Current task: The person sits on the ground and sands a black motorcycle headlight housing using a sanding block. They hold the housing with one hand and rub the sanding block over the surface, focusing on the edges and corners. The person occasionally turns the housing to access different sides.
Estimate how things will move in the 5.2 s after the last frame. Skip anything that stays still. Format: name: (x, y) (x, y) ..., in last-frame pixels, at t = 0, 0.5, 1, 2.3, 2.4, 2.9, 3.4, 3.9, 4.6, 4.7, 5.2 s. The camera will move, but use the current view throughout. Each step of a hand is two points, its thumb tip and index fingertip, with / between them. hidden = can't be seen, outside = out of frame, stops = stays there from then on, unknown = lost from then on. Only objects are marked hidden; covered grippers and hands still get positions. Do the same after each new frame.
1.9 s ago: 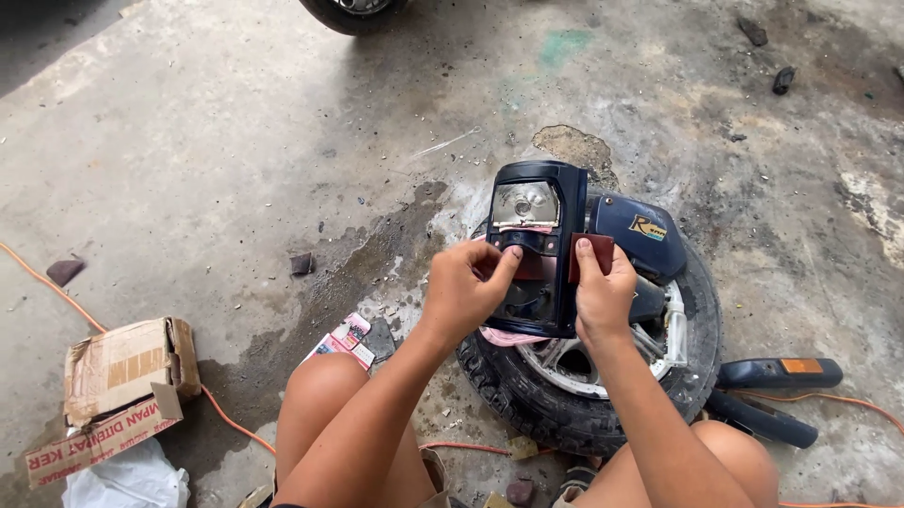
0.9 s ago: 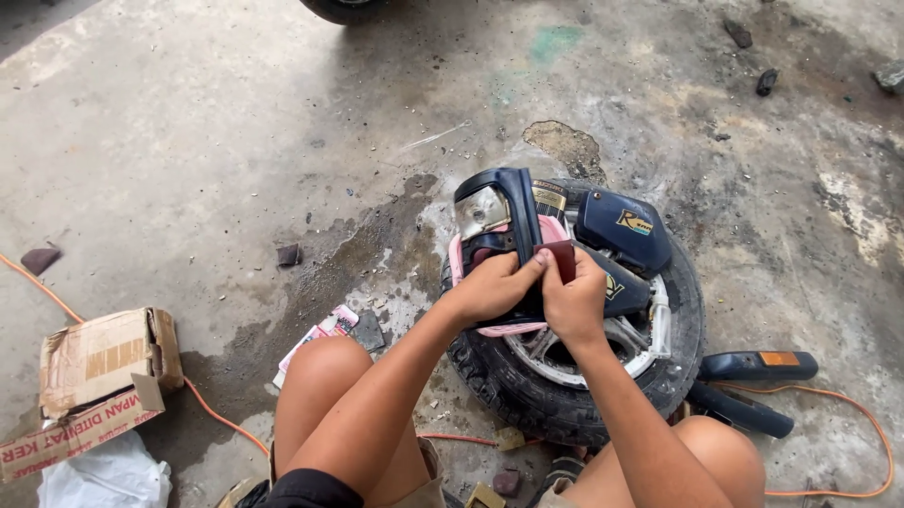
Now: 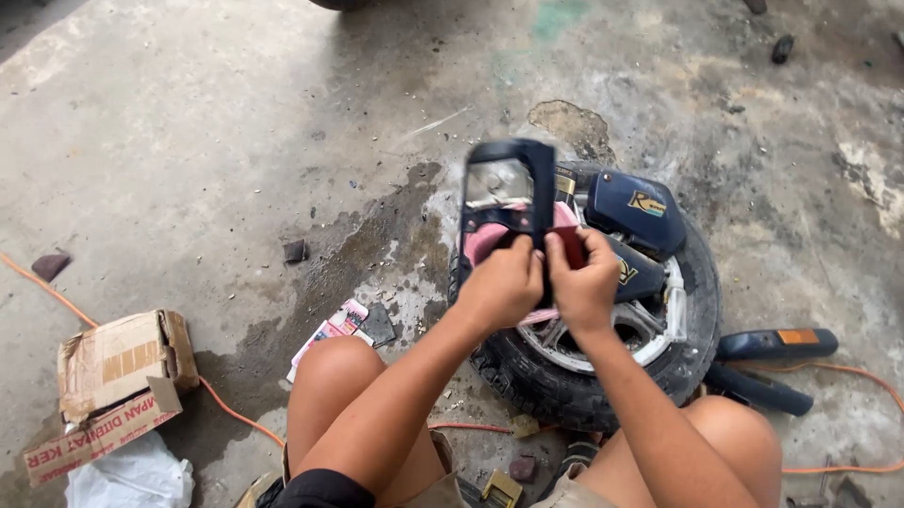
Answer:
black motorcycle headlight housing: (507, 223) (530, 234) (512, 227) (504, 212) (505, 227) (505, 223) (498, 214) (499, 215) (508, 246) (492, 218) (499, 228)
dark red sanding block: (568, 247) (583, 224) (572, 237) (567, 249) (573, 242) (572, 247) (565, 251) (564, 252) (573, 232) (558, 249) (568, 241)
left hand: (541, 258)/(535, 260) (556, 275)/(547, 268) (547, 271)/(538, 259) (533, 256)/(524, 243) (541, 278)/(531, 270) (545, 269)/(533, 266) (535, 260)/(523, 260) (532, 257)/(523, 257) (542, 290)/(533, 285) (527, 260)/(518, 255) (537, 274)/(529, 269)
right hand: (547, 237)/(562, 240) (566, 216)/(574, 223) (555, 229)/(571, 230) (544, 235)/(556, 236) (553, 228)/(563, 232) (551, 234)/(559, 240) (541, 236)/(546, 243) (541, 239)/(549, 243) (553, 221)/(562, 226) (535, 236)/(544, 243) (545, 230)/(558, 237)

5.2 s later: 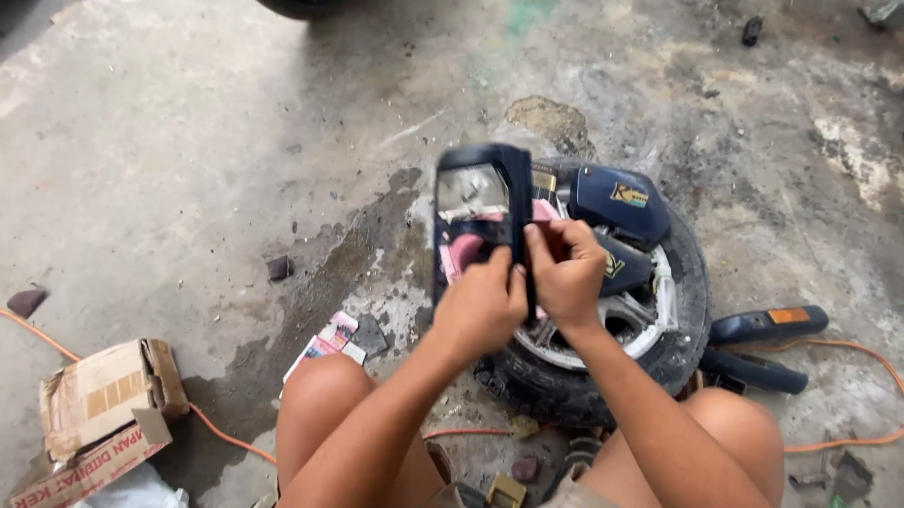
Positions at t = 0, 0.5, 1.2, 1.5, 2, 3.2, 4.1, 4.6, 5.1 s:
black motorcycle headlight housing: (482, 231) (472, 228) (465, 219) (472, 224) (489, 242) (484, 253) (490, 265) (474, 249) (506, 260)
dark red sanding block: (551, 240) (552, 250) (548, 262) (548, 258) (561, 251) (554, 252) (562, 233) (541, 269) (616, 232)
left hand: (522, 276)/(514, 270) (498, 261)/(514, 257) (495, 258)/(498, 250) (510, 273)/(504, 262) (518, 297)/(518, 285) (523, 308)/(515, 310) (529, 317)/(521, 318) (513, 293)/(504, 298) (523, 303)/(531, 297)
right hand: (528, 230)/(541, 236) (543, 226)/(546, 238) (528, 251)/(534, 253) (527, 250)/(535, 255) (543, 235)/(552, 246) (538, 242)/(546, 255) (546, 223)/(551, 235) (521, 257)/(533, 265) (617, 206)/(613, 222)

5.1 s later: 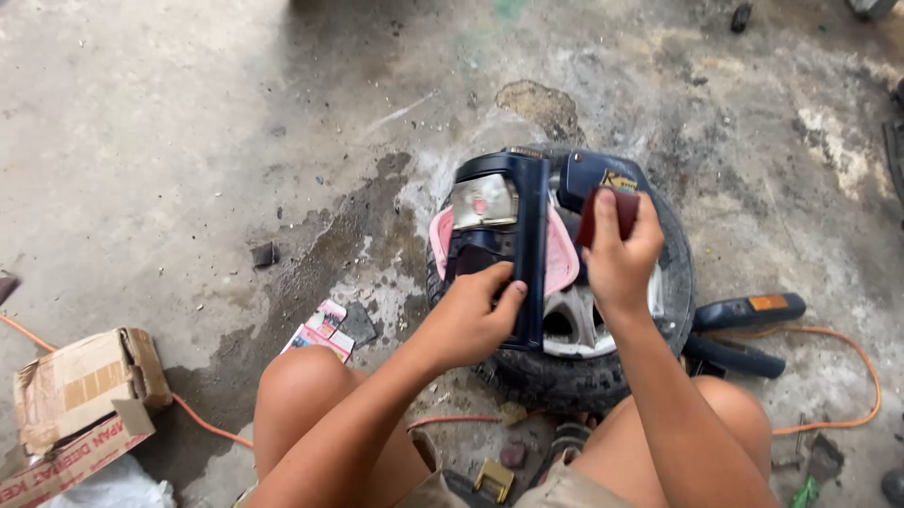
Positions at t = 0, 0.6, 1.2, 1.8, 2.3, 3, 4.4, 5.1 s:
black motorcycle headlight housing: (497, 246) (479, 236) (471, 256) (468, 255) (485, 260) (466, 216) (403, 193) (476, 185)
dark red sanding block: (607, 217) (573, 228) (513, 322) (528, 305) (517, 334) (556, 247) (488, 258) (539, 273)
left hand: (515, 289)/(523, 283) (498, 279)/(504, 265) (476, 306)/(483, 305) (475, 296)/(478, 323) (473, 294)/(482, 310) (508, 243)/(485, 253) (464, 225)/(453, 206) (527, 225)/(511, 208)
right hand: (609, 191)/(605, 208) (561, 232)/(563, 222) (505, 315)/(492, 319) (512, 289)/(505, 292) (498, 336)/(489, 312) (530, 222)/(533, 227) (466, 260)/(462, 243) (513, 268)/(505, 261)

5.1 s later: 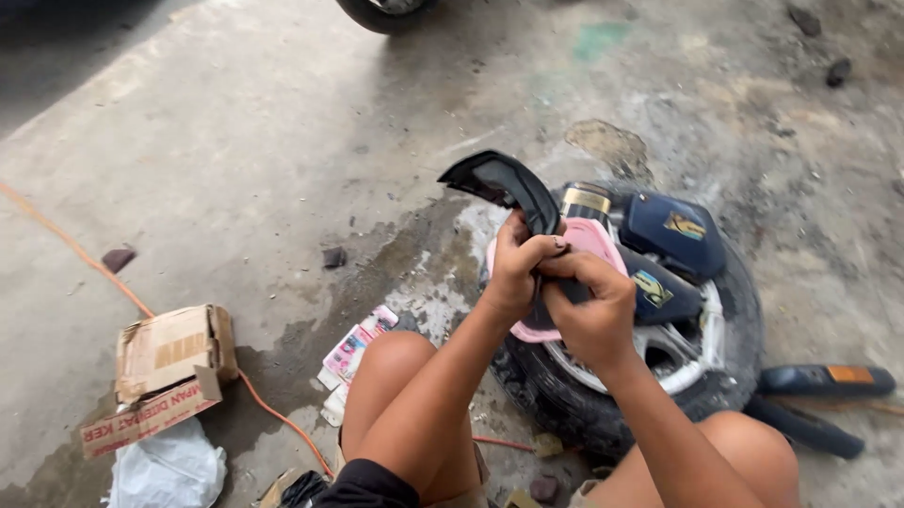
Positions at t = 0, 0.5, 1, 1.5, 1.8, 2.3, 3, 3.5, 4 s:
left hand: (561, 241)/(549, 224) (572, 247)/(566, 230) (563, 247)/(561, 232) (560, 244)/(556, 233) (552, 239)/(553, 232) (579, 247)/(567, 235) (558, 247)/(556, 241) (551, 244)/(558, 242) (547, 241)/(552, 234)
right hand: (546, 282)/(538, 274) (550, 288)/(543, 286) (543, 291)/(539, 290) (546, 295)/(538, 285) (543, 295)/(534, 292) (551, 291)/(545, 282) (553, 286)/(547, 281) (540, 295)/(532, 290) (533, 294)/(528, 286)

